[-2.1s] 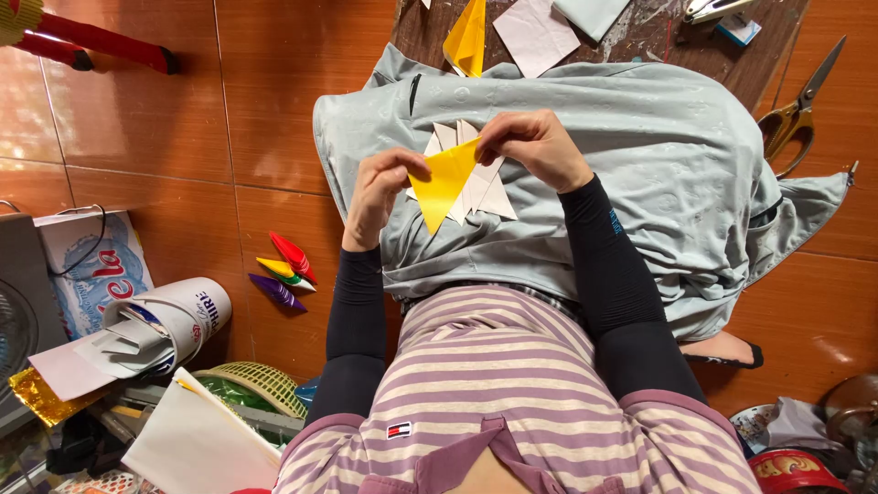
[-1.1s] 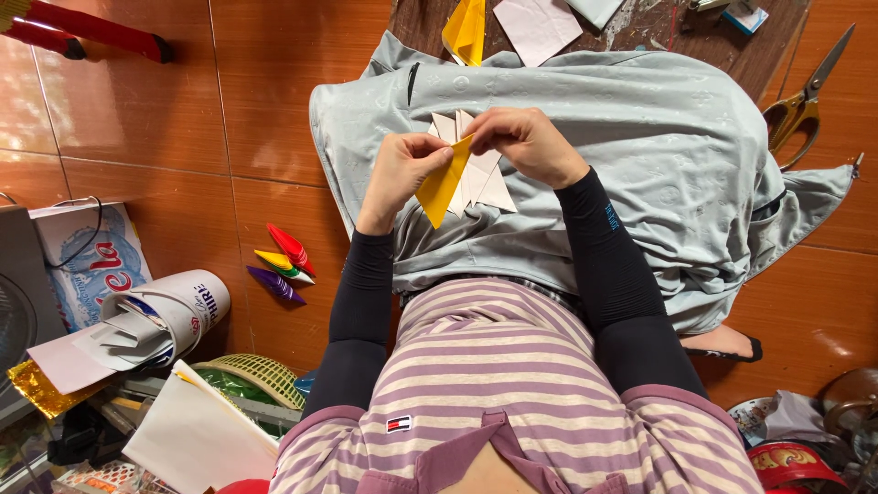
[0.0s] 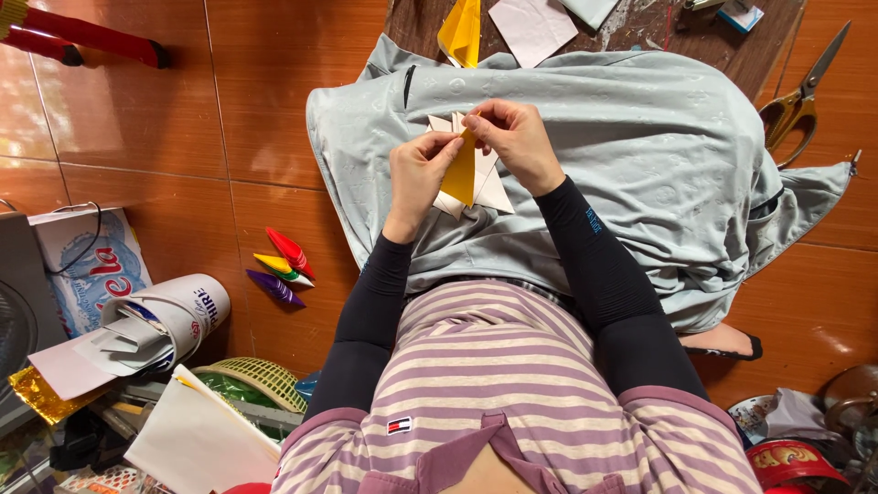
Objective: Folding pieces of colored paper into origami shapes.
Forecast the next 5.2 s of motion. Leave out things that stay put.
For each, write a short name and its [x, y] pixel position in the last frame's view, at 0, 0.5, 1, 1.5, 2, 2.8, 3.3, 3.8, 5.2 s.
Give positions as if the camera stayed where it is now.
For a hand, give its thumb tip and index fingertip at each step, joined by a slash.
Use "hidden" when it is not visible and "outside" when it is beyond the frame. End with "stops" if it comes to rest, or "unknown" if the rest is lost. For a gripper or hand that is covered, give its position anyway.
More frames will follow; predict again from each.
yellow origami paper: [461, 172] [458, 176] [462, 182] [467, 175] [472, 173] [466, 159] [467, 161] [458, 168] [459, 147]
left hand: [458, 140]/[460, 136] [461, 134]/[463, 134] [462, 141]/[464, 140] [466, 150]/[468, 154] [451, 152]/[462, 157] [449, 155]/[454, 156] [430, 146]/[432, 135] [456, 137]/[461, 135] [420, 145]/[427, 142]
right hand: [470, 120]/[465, 123] [469, 122]/[462, 123] [469, 123]/[468, 127] [474, 114]/[474, 121] [477, 111]/[475, 117] [471, 128]/[468, 121] [472, 126]/[472, 128] [463, 124]/[463, 130] [495, 102]/[497, 108]

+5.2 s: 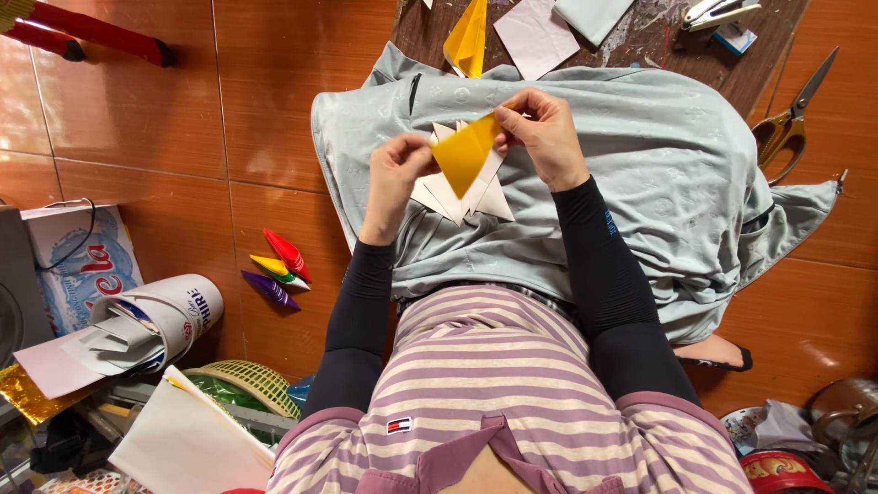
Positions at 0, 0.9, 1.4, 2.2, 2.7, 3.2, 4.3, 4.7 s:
yellow origami paper: [464, 151] [447, 168] [453, 190] [469, 149] [461, 176] [487, 146] [465, 34] [465, 34]
left hand: [426, 147]/[433, 144] [453, 167]/[465, 144] [466, 167]/[478, 179] [470, 153]/[475, 173] [465, 152]/[474, 170] [474, 152]/[480, 172] [478, 144]/[481, 141] [479, 148]/[475, 142]
right hand: [501, 108]/[503, 114] [497, 142]/[480, 138] [482, 159]/[472, 160] [480, 126]/[473, 130] [470, 144]/[465, 143] [508, 100]/[507, 108] [577, 170]/[573, 179] [585, 169]/[586, 179]

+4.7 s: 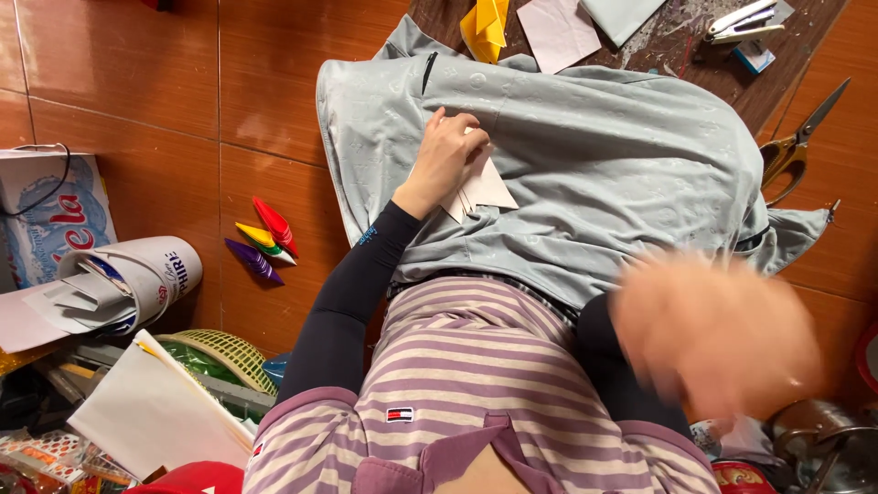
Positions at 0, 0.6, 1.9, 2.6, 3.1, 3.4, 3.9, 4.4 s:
yellow origami paper: [469, 154] [439, 134] [464, 144] [465, 162] [448, 175] [422, 151] [460, 174] [459, 175]
yellow origami paper: hidden hidden hidden [480, 139] [485, 153] [506, 164] [532, 173] [577, 189]
left hand: [487, 149]/[484, 142] [414, 131]/[410, 129] [451, 135]/[449, 104] [452, 129]/[459, 119] [457, 155]/[459, 136] [424, 139]/[421, 118] [449, 151]/[472, 146] [447, 179]/[462, 158]
right hand: [609, 185]/[608, 195] [490, 161]/[483, 143] [474, 155]/[483, 153] [481, 142]/[483, 136] [501, 134]/[498, 127] [531, 130]/[527, 125] [494, 162]/[489, 153] [501, 160]/[494, 152]

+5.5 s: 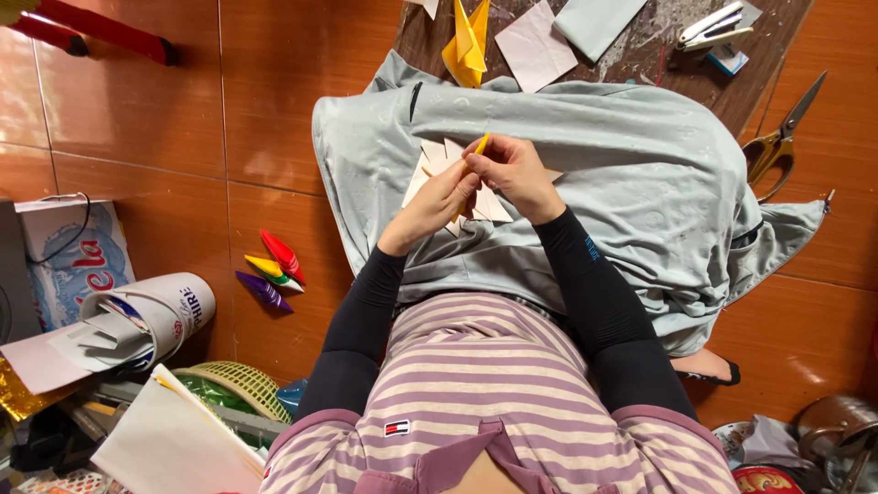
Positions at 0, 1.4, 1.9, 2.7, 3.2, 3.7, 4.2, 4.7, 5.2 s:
yellow origami paper: [473, 159] [469, 187] [485, 172] [447, 152] [476, 69] stops
yellow origami paper: [551, 176] [551, 176] [551, 176] [551, 176] [488, 180] [472, 165] [482, 176] stops
left hand: [475, 176]/[482, 181] [480, 174]/[483, 173] [467, 190]/[461, 195] [408, 114]/[413, 110] [433, 142]/[439, 137] [461, 170]/[464, 168] [460, 176]/[460, 144] [469, 186]/[463, 143] [466, 183]/[463, 142]
right hand: [471, 156]/[466, 156] [475, 154]/[476, 160] [500, 130]/[505, 140] [464, 166]/[467, 168] [506, 172]/[509, 164] [492, 147]/[492, 145] [501, 136]/[504, 145] stops

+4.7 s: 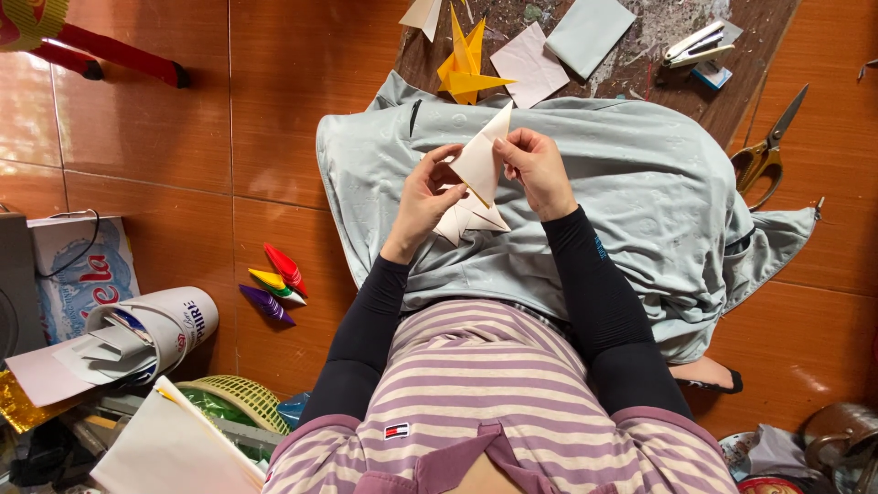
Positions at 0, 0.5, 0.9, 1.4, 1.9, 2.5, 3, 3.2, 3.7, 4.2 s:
yellow origami paper: [480, 159] [480, 159] [473, 169] [371, 128] [327, 112] [343, 107] [397, 134] [408, 135] [406, 123] [399, 125]
left hand: [467, 187]/[461, 147] [464, 186]/[461, 146] [448, 172]/[458, 149] [423, 149]/[416, 124] [417, 164]/[418, 149] [418, 175]/[413, 167] [441, 177]/[442, 175] [442, 173]/[447, 176] [446, 166]/[449, 165] [450, 159]/[456, 152]
right hand: [498, 139]/[501, 150] [497, 141]/[500, 150] [486, 150]/[487, 160] [474, 152]/[469, 145] [465, 161]/[463, 147] [462, 164]/[463, 153] [495, 145]/[497, 142] [476, 157]/[474, 145] [465, 147]/[473, 142] [461, 153]/[463, 150]

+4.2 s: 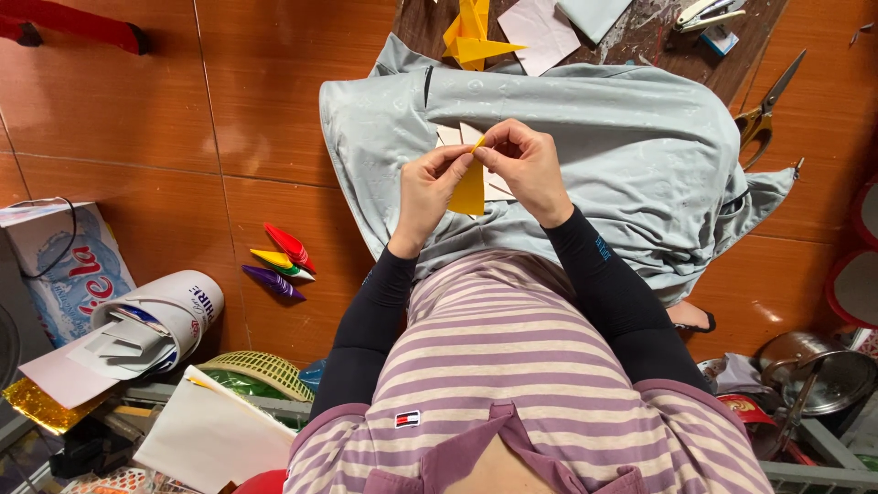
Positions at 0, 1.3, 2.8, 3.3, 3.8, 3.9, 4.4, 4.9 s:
yellow origami paper: [469, 185] [471, 197] [459, 161] [450, 190] [457, 217] [457, 218] [459, 216] [465, 197]
left hand: [467, 157]/[472, 148] [471, 159]/[476, 156] [450, 158]/[449, 147] [443, 186]/[452, 168] [422, 216]/[451, 206] [423, 217]/[451, 206] [475, 181]/[479, 184] [469, 165]/[472, 163]
right hand: [479, 151]/[481, 147] [481, 150]/[478, 145] [515, 127]/[502, 125] [508, 161]/[502, 157] [518, 181]/[512, 182] [516, 184]/[510, 187] [502, 179]/[492, 181] [481, 166]/[476, 154]

